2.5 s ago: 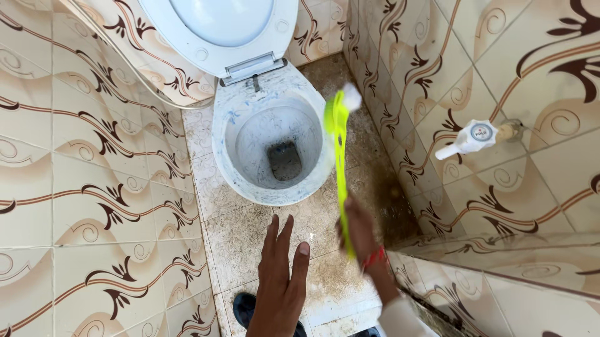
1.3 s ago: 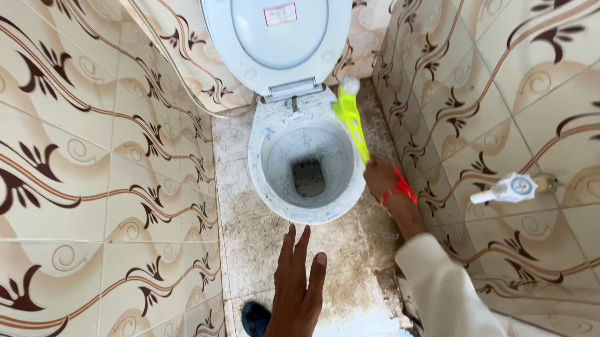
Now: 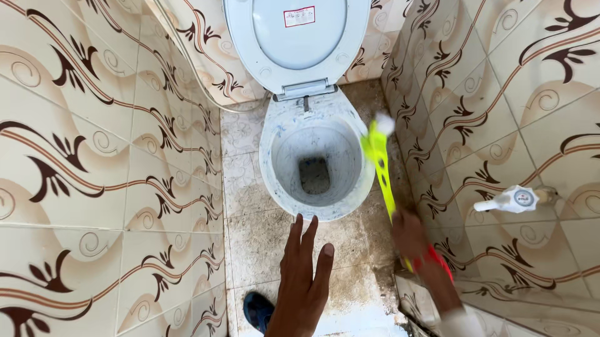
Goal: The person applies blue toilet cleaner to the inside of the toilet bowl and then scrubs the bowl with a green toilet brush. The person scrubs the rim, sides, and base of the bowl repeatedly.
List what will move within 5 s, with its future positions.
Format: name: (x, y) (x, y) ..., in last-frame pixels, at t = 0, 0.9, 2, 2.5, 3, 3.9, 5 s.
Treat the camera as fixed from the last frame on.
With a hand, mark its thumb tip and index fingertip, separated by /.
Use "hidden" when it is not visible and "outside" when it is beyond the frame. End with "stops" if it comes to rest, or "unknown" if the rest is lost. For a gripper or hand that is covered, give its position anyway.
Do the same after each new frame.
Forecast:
neon green toilet brush: (385, 185) (389, 199) (399, 183) (381, 283) (385, 283) (352, 254) (357, 252)
left hand: (328, 248)/(314, 222) (323, 248)/(310, 222) (325, 236)/(305, 202) outside/(318, 318) outside outside/(295, 308) (302, 303)/(275, 280)
right hand: (395, 207)/(396, 211) (401, 224)/(405, 221) (401, 230)/(409, 205) outside/(411, 335) outside/(414, 317) (380, 319)/(383, 289) (374, 290)/(382, 267)

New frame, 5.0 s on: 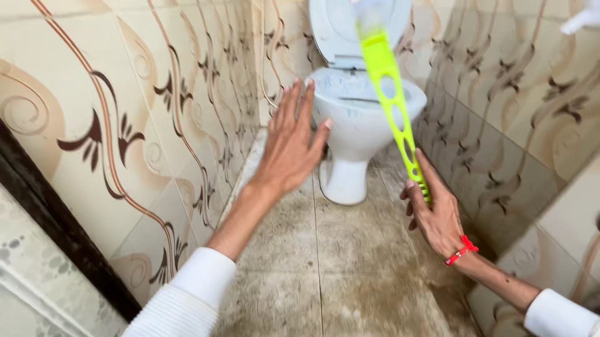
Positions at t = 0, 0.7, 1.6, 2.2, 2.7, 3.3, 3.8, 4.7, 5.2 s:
neon green toilet brush: (394, 105) (352, 135) (371, 158) (362, 163) (366, 142) (355, 155) (353, 134) (361, 151) (371, 174)
left hand: (327, 123)/(305, 86) (319, 141)/(299, 109) (314, 146)/(297, 114) (315, 147)/(298, 116) (316, 151)/(298, 118) (310, 156)/(294, 123) (298, 163)/(281, 131) (298, 168)/(282, 137) (301, 169)/(284, 139)
right hand: (408, 185)/(418, 152) (424, 188)/(400, 153) (439, 200)/(414, 168) (417, 188)/(396, 160) (435, 197)/(410, 159) (425, 196)/(399, 163) (419, 192)/(398, 158) (423, 194)/(401, 167) (434, 204)/(413, 178)

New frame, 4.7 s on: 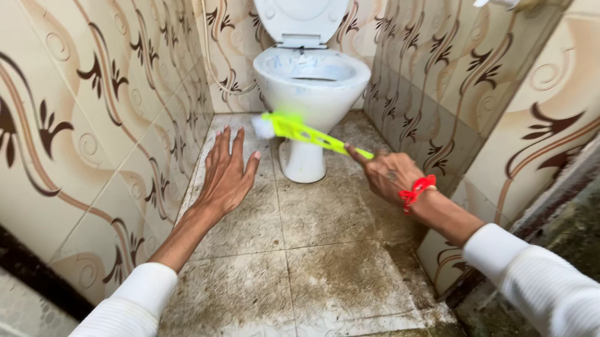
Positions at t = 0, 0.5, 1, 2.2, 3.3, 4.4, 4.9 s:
neon green toilet brush: (314, 138) (327, 159) (314, 199) (284, 208) (279, 158) (353, 185) (343, 214)
left hand: (257, 158)/(239, 131) (261, 158)/(242, 134) (262, 168)/(246, 147) (258, 175)/(243, 159) (261, 176)/(246, 160) (282, 163)/(269, 151) (356, 235)/(332, 222)
right hand: (372, 169)/(350, 148) (383, 178)/(364, 158) (330, 219)/(331, 210) (282, 233)/(296, 217) (279, 175)/(278, 172) (385, 243)/(385, 217) (344, 287)/(358, 247)

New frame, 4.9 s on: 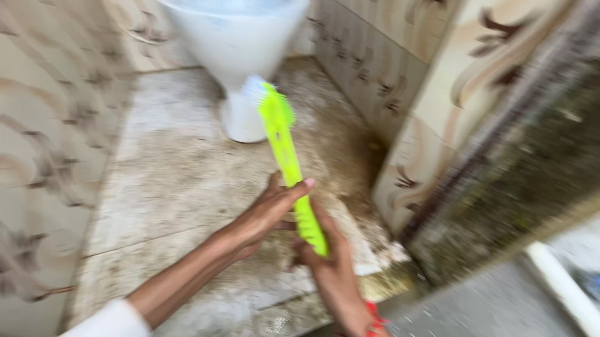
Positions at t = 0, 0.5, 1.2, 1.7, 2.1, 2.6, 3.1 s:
neon green toilet brush: (289, 164) (256, 210) (242, 209) (180, 132) (140, 57) (148, 47) (210, 102)
blue toilet cleaner bottle: hidden outside (349, 211) (256, 96) (250, 1) (273, 1) (256, 68)
left hand: (304, 184)/(282, 175) (261, 208)/(264, 217) (254, 215)/(246, 204) (169, 112)/(196, 117) (136, 14)/(149, 47) (134, 2)/(155, 41) (214, 76)/(211, 89)
right hand: (296, 239)/(307, 196) outside/(496, 317) (386, 285)/(401, 256) (241, 90)/(264, 71) outside (256, 9)/outside (241, 55)/(260, 43)

